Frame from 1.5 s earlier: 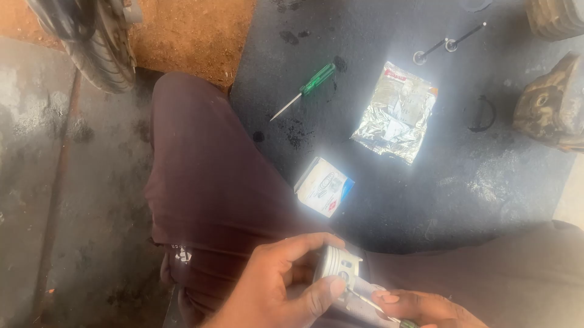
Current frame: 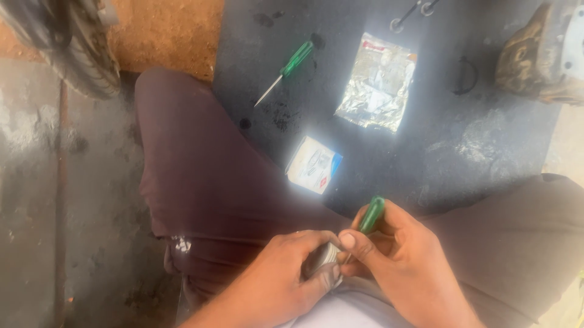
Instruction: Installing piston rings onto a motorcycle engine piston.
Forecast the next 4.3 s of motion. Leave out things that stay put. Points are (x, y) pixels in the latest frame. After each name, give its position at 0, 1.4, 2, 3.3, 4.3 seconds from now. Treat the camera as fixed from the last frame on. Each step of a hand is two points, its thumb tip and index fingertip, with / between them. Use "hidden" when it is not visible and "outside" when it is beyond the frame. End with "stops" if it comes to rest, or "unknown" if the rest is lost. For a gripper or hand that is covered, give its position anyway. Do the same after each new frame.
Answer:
green-handled screwdriver: (368, 221) (370, 285) (371, 273) (389, 281) (397, 273)
left hand: (340, 273)/(341, 249) (337, 267)/(338, 236) (330, 278)/(339, 232) (335, 275)/(335, 238) (334, 276)/(336, 238)
right hand: (346, 235)/(355, 236) (349, 283)/(349, 265) (350, 275)/(359, 267) (365, 283)/(370, 272) (369, 277)/(379, 267)

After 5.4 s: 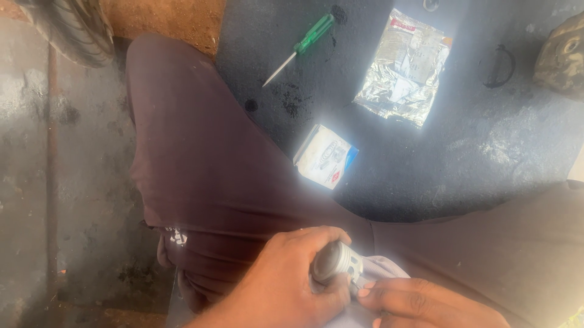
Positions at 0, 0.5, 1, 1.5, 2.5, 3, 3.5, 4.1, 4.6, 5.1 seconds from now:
silver metal piston: (338, 265) (340, 262) (349, 264) (348, 262) (349, 265) (354, 271) (352, 274) (346, 277) stops
green-handled screwdriver: hidden (392, 248) (424, 238) (413, 247) (399, 249) (400, 276) (375, 262) (393, 273) (409, 283) (398, 276)
left hand: (342, 284)/(344, 247) (350, 286)/(346, 242) (353, 279)/(361, 246) (358, 289)/(356, 237) (363, 287)/(360, 242) (359, 300)/(368, 252) (352, 299)/(366, 263) (350, 307)/(363, 279) (347, 310)/(360, 275) (348, 308)/(361, 263)
right hand: outside/(389, 315) (363, 266)/(368, 259) (402, 251)/(404, 235) (391, 260)/(426, 218) (379, 258)/(411, 241) (392, 287)/(395, 259) (383, 297)/(368, 271) (361, 289)/(372, 289) (360, 287)/(373, 288) (360, 284)/(369, 283)

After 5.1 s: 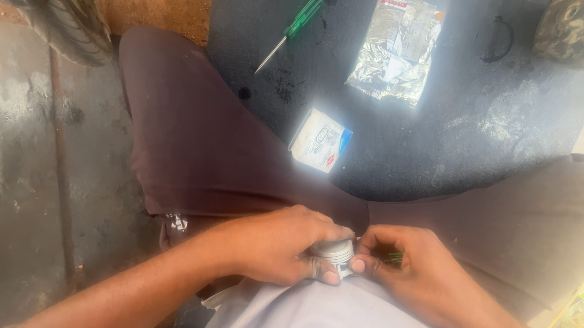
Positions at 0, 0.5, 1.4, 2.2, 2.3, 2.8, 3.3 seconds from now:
silver metal piston: (334, 257) (341, 259) (340, 260) (341, 257) (340, 252) (350, 213) (367, 205)
green-handled screwdriver: (391, 257) (402, 263) (402, 267) (403, 266) (406, 267) (407, 165) hidden
left hand: (337, 287)/(352, 244) (339, 289)/(358, 241) (343, 292)/(361, 253) (342, 290)/(360, 251) (341, 278)/(357, 237) (345, 229)/(365, 188) (350, 196)/(368, 168)
right hand: (352, 265)/(363, 265) (359, 267)/(365, 272) (358, 269)/(364, 273) (358, 265)/(366, 270) (361, 263)/(371, 266) (407, 169)/(405, 163) (368, 202)/(346, 153)

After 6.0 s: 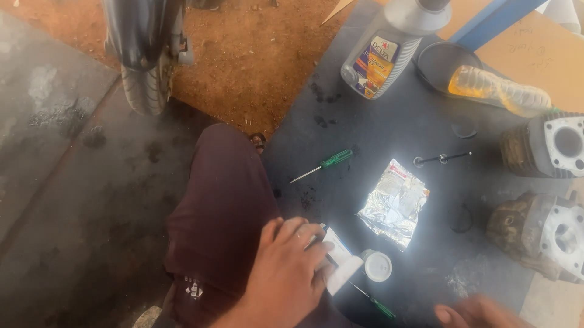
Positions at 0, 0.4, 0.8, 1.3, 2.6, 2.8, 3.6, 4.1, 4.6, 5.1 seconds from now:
small cardboard parts box: (337, 258) (332, 257) (330, 254) (326, 260) (328, 245) (326, 245) (330, 268) (331, 270) (327, 280) (336, 285)
left hand: (325, 269)/(325, 253) (308, 273)/(316, 255) (306, 262)/(311, 251) (303, 268)/(311, 262) (311, 265)/(315, 257) (310, 264)/(317, 254) (311, 266)/(315, 260) stops
right hand: (421, 296)/(433, 286) (344, 283)/(338, 271) (348, 273)/(337, 256) (337, 265)/(333, 244) (332, 260)/(323, 241) (335, 264)/(322, 239) (338, 259)/(329, 242) (342, 305)/(334, 249) (335, 300)/(330, 283) (330, 311)/(334, 277)

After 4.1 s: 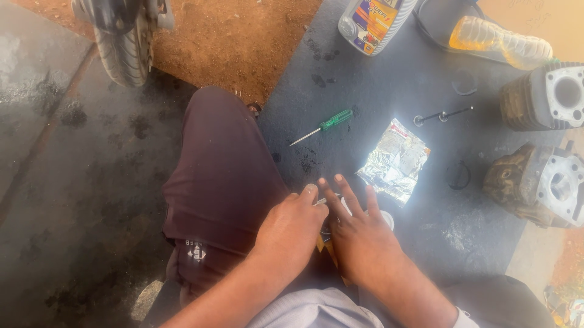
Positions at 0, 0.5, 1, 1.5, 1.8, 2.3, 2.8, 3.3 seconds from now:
small cardboard parts box: (328, 226) (325, 235) (335, 240) (331, 226) (344, 230) (378, 260) stops
blue plastic bag of piston rings: hidden hidden hidden (337, 228) (374, 219) (391, 221) (400, 235) (388, 233)
left hand: (309, 225)/(313, 218) (310, 226)/(314, 216) (310, 227)/(314, 218) (308, 224)/(311, 216) (326, 207)/(332, 182) (373, 244)/(375, 189) (376, 244)/(385, 209) (382, 226)/(382, 196)
right hand: (340, 260)/(331, 208) (333, 255)/(328, 240) (327, 265)/(332, 234) (348, 239)/(357, 229) (397, 213)/(392, 202) (394, 239)/(404, 205) (394, 253)/(416, 205) (410, 228)/(408, 214)

